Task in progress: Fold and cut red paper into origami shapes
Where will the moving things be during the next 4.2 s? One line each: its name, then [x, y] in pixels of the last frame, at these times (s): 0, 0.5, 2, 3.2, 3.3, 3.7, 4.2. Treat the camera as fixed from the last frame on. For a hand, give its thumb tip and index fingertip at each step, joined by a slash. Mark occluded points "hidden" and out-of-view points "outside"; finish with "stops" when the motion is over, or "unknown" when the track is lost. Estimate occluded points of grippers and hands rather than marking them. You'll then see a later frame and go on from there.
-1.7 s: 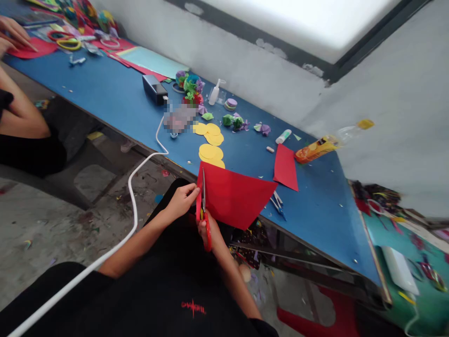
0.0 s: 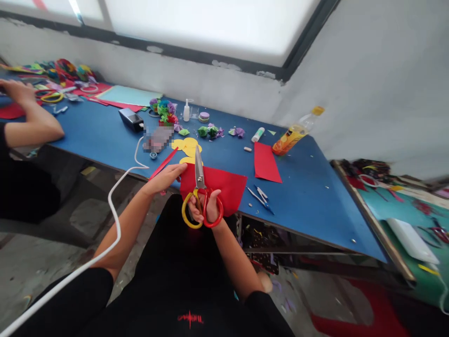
red and yellow handled scissors: [201, 189] [289, 197] [303, 200] stops
large creased red paper sheet: [219, 187] [221, 167] [225, 168] [221, 180] [221, 180] stops
thin red paper strip: [163, 164] [160, 170] [183, 150] [173, 155] stops
left hand: [190, 168]/[189, 177] [194, 156]/[197, 156] [213, 148]/[214, 148] [216, 165]/[215, 152] [214, 163]/[215, 152] stops
right hand: [221, 187]/[193, 201] [283, 204]/[277, 207] [240, 152]/[249, 145] [232, 166]/[224, 161] [229, 168]/[221, 164] [222, 172]/[217, 169] [222, 172]/[216, 170]

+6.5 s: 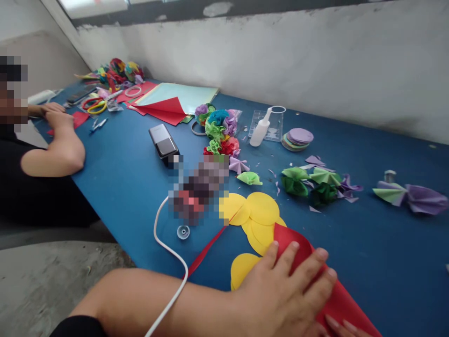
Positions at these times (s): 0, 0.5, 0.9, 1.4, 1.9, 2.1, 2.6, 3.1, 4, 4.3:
large creased red paper sheet: [330, 295] [339, 305] outside outside outside outside outside outside outside outside
left hand: [334, 318]/[331, 267] [334, 321]/[332, 267] [331, 332]/[330, 268] outside/[314, 255] outside/[315, 250] outside/[311, 248] outside/[307, 251] outside/[306, 251] [264, 219]/[273, 186] [199, 169]/[204, 155]

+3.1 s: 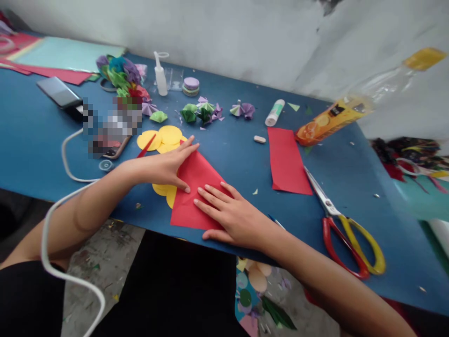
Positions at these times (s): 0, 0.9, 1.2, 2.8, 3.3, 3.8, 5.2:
large creased red paper sheet: [197, 192] [202, 189] [202, 189] hidden [202, 184] [202, 194] [209, 200]
left hand: [193, 189]/[200, 145] [163, 121]/[168, 101] [117, 108]/[122, 100] [110, 140]/[108, 125] [118, 135]/[122, 122] [205, 180]/[213, 166] [210, 195]/[205, 158]

